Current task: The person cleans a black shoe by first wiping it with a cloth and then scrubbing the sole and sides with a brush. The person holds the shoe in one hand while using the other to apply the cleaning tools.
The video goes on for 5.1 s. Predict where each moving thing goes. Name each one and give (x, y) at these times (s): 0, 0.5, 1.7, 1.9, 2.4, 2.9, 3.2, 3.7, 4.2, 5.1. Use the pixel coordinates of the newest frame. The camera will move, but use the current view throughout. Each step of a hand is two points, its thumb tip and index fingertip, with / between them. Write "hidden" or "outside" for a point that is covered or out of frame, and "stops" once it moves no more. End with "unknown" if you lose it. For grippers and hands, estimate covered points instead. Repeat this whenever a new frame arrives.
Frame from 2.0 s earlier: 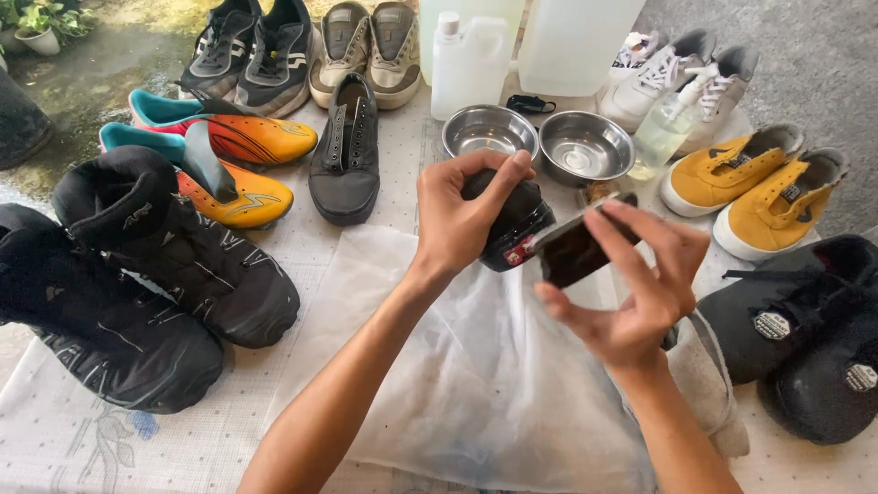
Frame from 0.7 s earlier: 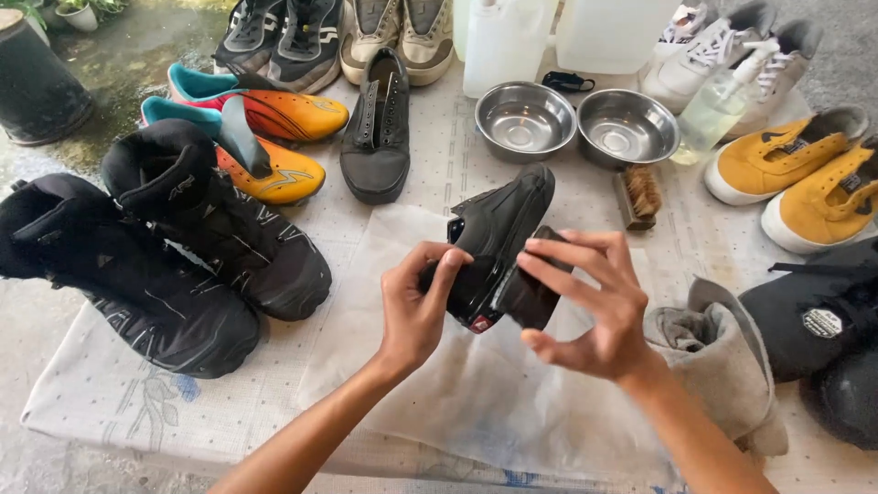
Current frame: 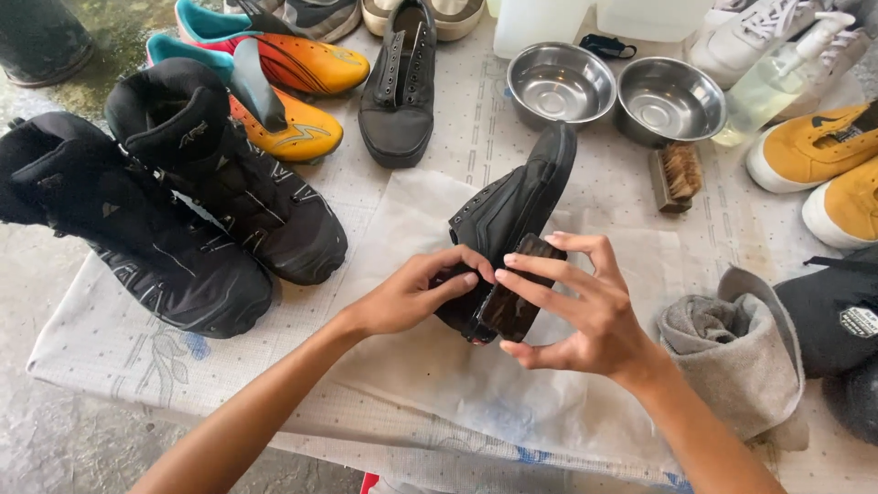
dark wooden brush with white bristles: (521, 287) (517, 288) (527, 263) (535, 255) (514, 299) (546, 237) (541, 232) (531, 267) (543, 239) (544, 244)
left hand: (476, 272)/(494, 270) (467, 252)/(486, 210) (469, 253)/(486, 211) (469, 253)/(486, 212) (475, 257)/(488, 211) (475, 262)/(483, 209) (484, 267)/(489, 206) (482, 265)/(487, 206) (485, 267)/(490, 206) (476, 254)/(492, 203)
right hand: (499, 345)/(498, 284) (484, 346)/(493, 285) (504, 313)/(514, 258) (507, 308)/(521, 248) (501, 357)/(503, 298) (517, 284)/(536, 226) (518, 282)/(529, 225) (513, 319)/(512, 274) (513, 291)/(520, 237) (509, 291)/(522, 237)

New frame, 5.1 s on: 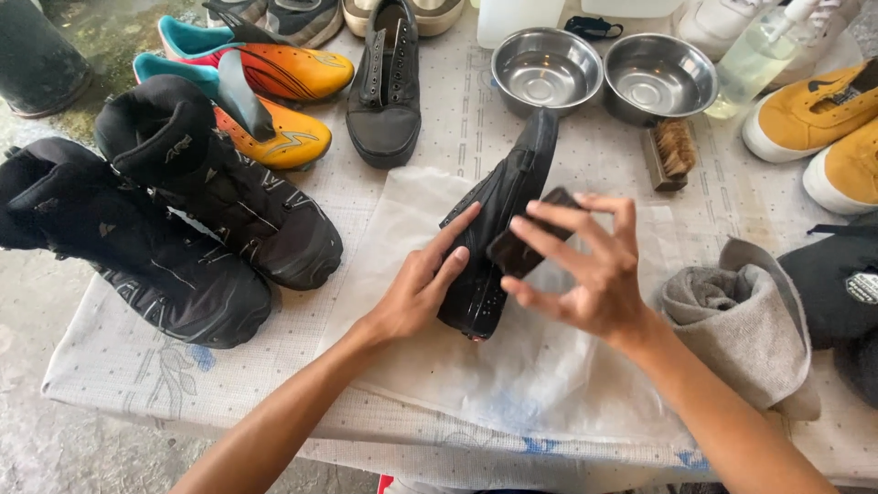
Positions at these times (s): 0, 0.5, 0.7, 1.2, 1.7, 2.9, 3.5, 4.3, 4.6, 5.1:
dark wooden brush with white bristles: (535, 233) (528, 255) (511, 293) (527, 265) (499, 320) (512, 284) (537, 232) (546, 213) (546, 211) (574, 174)
left hand: (466, 248)/(480, 196) (467, 249)/(481, 197) (465, 249)/(479, 196) (469, 255)/(480, 205) (472, 258)/(482, 204) (472, 259)/(482, 209) (477, 258)/(486, 203) (479, 269)/(481, 210) stops
right hand: (503, 283)/(512, 228) (503, 308)/(503, 254) (487, 352)/(482, 298) (499, 315)/(499, 261) (483, 358)/(473, 325) (509, 343)/(503, 287) (516, 288)/(520, 234) (513, 257)/(533, 202) (511, 256)/(534, 200) (533, 215)/(562, 162)

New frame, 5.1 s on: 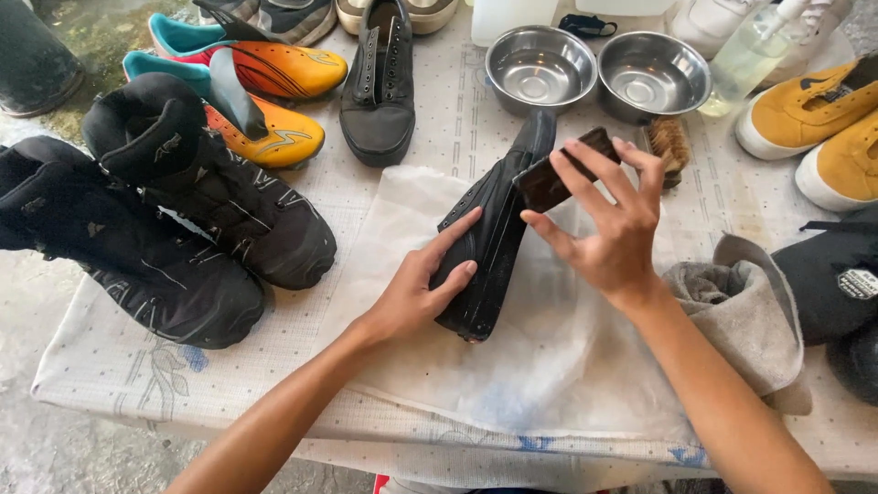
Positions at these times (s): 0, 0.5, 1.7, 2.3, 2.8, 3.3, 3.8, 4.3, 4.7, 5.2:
dark wooden brush with white bristles: (567, 172) (568, 164) (538, 208) (534, 228) (518, 265) (528, 231) (535, 221) (518, 278) (519, 260) (499, 305)
right hand: (525, 213)/(554, 159) (523, 207)/(550, 155) (503, 259)/(513, 206) (502, 277)/(508, 224) (499, 319)/(496, 265) (509, 285)/(510, 233) (515, 272)/(518, 222) (499, 334)/(498, 278) (492, 313)/(496, 258) (478, 369)/(474, 315)

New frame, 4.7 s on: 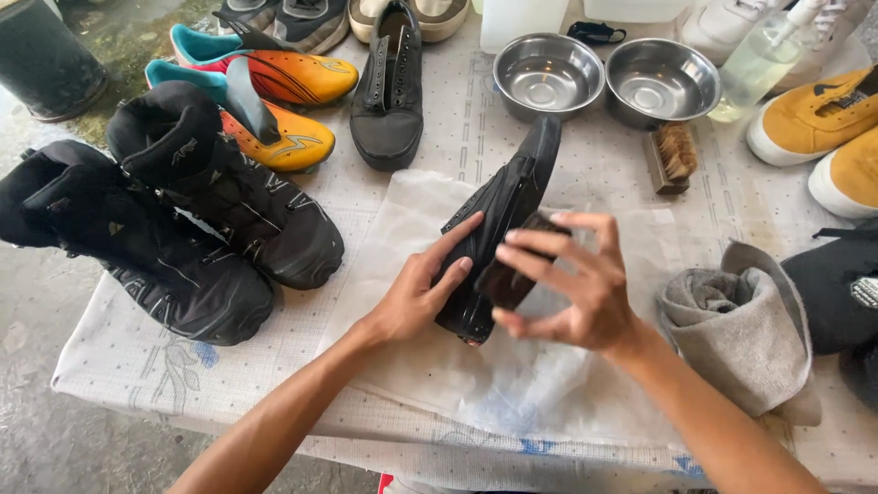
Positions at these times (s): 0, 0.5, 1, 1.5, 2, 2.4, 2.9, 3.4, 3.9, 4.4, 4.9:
dark wooden brush with white bristles: (523, 261) (501, 306) (497, 317) (501, 318) (516, 268) (513, 292) (531, 237) (524, 247) (521, 251) (536, 228) (537, 231)
right hand: (495, 313)/(499, 258) (480, 368)/(476, 315) (486, 350)/(472, 325) (493, 365)/(479, 326) (501, 322)/(502, 258) (501, 355)/(496, 294) (509, 291)/(516, 227) (505, 302)/(504, 246) (499, 307)/(499, 250) (505, 280)/(512, 224) (508, 276)/(514, 223)

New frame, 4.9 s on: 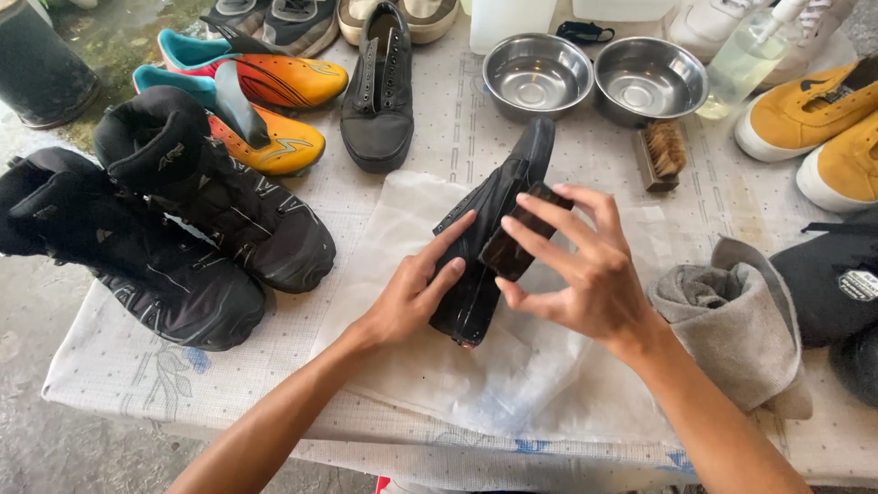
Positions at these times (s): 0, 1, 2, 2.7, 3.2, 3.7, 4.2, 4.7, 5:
dark wooden brush with white bristles: (525, 232) (519, 247) (539, 204) (545, 196) (564, 176) (568, 177) (551, 195) (534, 219) (531, 234)
right hand: (498, 277)/(502, 224) (497, 294)/(497, 242) (508, 245)/(518, 197) (513, 237)/(525, 190) (527, 214)/(549, 168) (528, 211)/(548, 168) (522, 238)/(533, 188) (513, 267)/(519, 214) (510, 284)/(514, 231)

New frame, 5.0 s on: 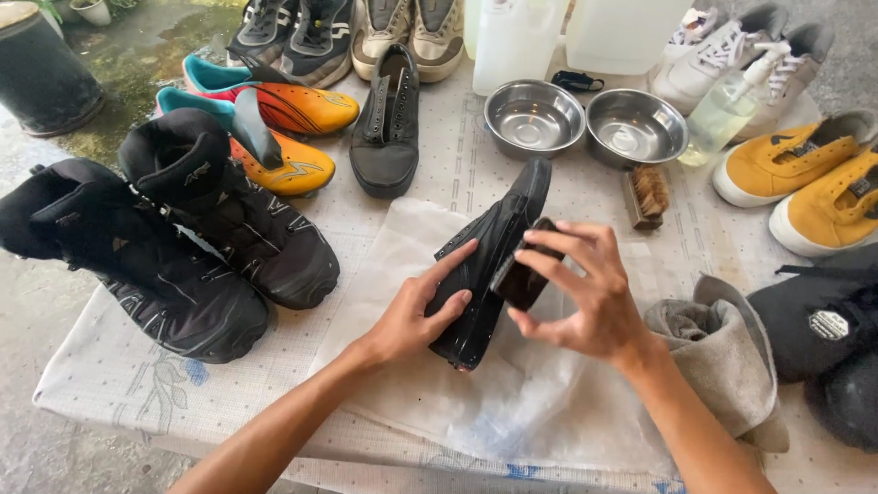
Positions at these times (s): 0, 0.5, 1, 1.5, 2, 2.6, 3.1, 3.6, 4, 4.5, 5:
dark wooden brush with white bristles: (528, 263) (549, 246) (565, 234) (564, 237) (538, 257) (538, 246) (516, 277) (485, 342) (489, 341) (489, 353) (502, 341)
left hand: (467, 291)/(476, 235) (466, 293)/(473, 239) (466, 296)/(473, 242) (467, 295)/(472, 241) (468, 293)/(475, 237) (468, 294)/(472, 239) (464, 291)/(472, 242) (456, 282)/(471, 242) stops
right hand: (507, 310)/(513, 260) (524, 283)/(535, 240) (535, 265)/(554, 223) (534, 267)/(554, 226) (516, 299)/(523, 250) (509, 285)/(522, 236) (498, 321)/(495, 271) (471, 398)/(466, 342) (477, 385)/(465, 348) (479, 374)/(464, 372) (486, 365)/(478, 358)

